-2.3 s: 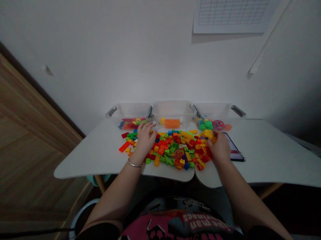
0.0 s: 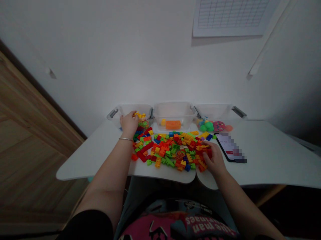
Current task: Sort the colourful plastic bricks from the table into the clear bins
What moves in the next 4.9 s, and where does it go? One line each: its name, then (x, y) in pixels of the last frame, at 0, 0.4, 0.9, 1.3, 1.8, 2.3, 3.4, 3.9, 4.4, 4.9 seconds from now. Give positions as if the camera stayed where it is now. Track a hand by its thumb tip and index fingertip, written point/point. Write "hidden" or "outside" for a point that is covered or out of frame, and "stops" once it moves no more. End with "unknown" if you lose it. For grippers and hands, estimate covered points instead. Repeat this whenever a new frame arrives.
left hand: (136, 115)/(136, 112) (138, 116)/(134, 109) (148, 122)/(148, 116) (158, 142)/(164, 139) (153, 140)/(159, 136) (160, 141)/(165, 140) (139, 118)/(136, 112) (143, 116)/(143, 115) (142, 116)/(139, 111) (159, 142)/(161, 137)

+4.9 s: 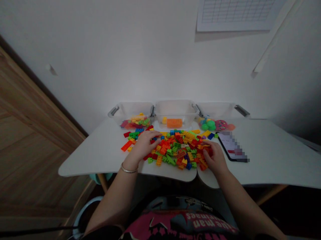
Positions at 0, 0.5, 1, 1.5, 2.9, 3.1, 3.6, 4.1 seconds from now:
left hand: (160, 140)/(162, 135) (166, 152)/(167, 147) (160, 147)/(162, 145) (167, 151)/(169, 144) (168, 135)/(170, 133) (166, 136)/(167, 134) (161, 134)/(162, 133) (168, 137)/(170, 137)

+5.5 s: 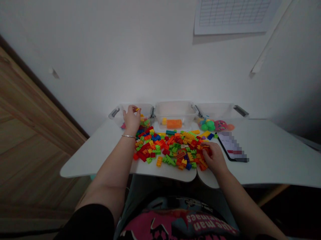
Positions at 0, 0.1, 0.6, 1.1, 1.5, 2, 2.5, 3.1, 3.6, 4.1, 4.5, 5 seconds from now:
lime green brick assembly: (170, 161) (170, 161) (170, 161) (170, 161) (170, 161) (170, 161) (171, 161) (172, 156) (169, 146) (156, 117) (157, 105) (164, 121)

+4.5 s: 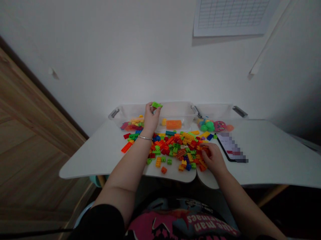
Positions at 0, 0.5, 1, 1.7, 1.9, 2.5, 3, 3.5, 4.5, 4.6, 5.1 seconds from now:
lime green brick assembly: (156, 105) (164, 121) (163, 124) stops
long teal brick: (170, 133) (170, 133) (170, 133) (170, 133) (170, 133) (170, 133) (170, 133) (172, 134) (161, 135) stops
left hand: (160, 108)/(155, 104) (165, 112)/(165, 113) (163, 114)/(164, 108) (175, 140)/(182, 138) (175, 139)/(179, 138) (162, 136)/(162, 132) (164, 135)/(164, 130) (169, 135)/(173, 131) (166, 144)/(166, 137) (172, 154)/(172, 143) (178, 161)/(181, 148)

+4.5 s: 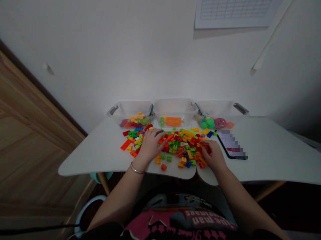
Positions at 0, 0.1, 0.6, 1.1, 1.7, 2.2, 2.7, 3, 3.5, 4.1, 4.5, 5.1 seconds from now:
left hand: (165, 141)/(166, 134) (172, 151)/(172, 140) (178, 158)/(181, 145) (176, 149)/(175, 147) (171, 142)/(171, 138) (169, 140)/(170, 137) (178, 147)/(184, 143) (181, 149)/(182, 148) (160, 129)/(160, 127) (137, 111)/(137, 111) (139, 111)/(138, 111) (170, 134)/(172, 131)
right hand: (203, 147)/(200, 143) (203, 147)/(200, 143) (202, 148)/(199, 143) (201, 147)/(198, 143) (186, 150)/(183, 146) (185, 149)/(183, 146) (187, 146)/(185, 144) (185, 149)/(182, 146) (190, 148)/(188, 146) (197, 147)/(193, 146) stops

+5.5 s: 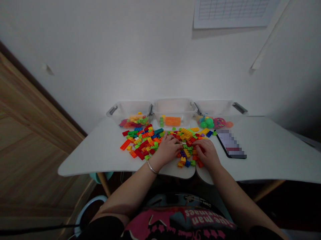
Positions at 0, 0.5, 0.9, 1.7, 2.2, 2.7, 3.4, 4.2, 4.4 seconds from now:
purple and yellow brick piece: (182, 162) (182, 162) (182, 162) (182, 162) (182, 162) (182, 162) (182, 162) (181, 153) (181, 150)
left hand: (180, 149)/(182, 149) (179, 147)/(179, 145) (179, 146)/(178, 145) (144, 112)/(143, 108) (145, 113)/(143, 113) (147, 113)/(145, 114) (172, 135)/(174, 132) (181, 153)/(183, 151) (177, 151)/(180, 147)

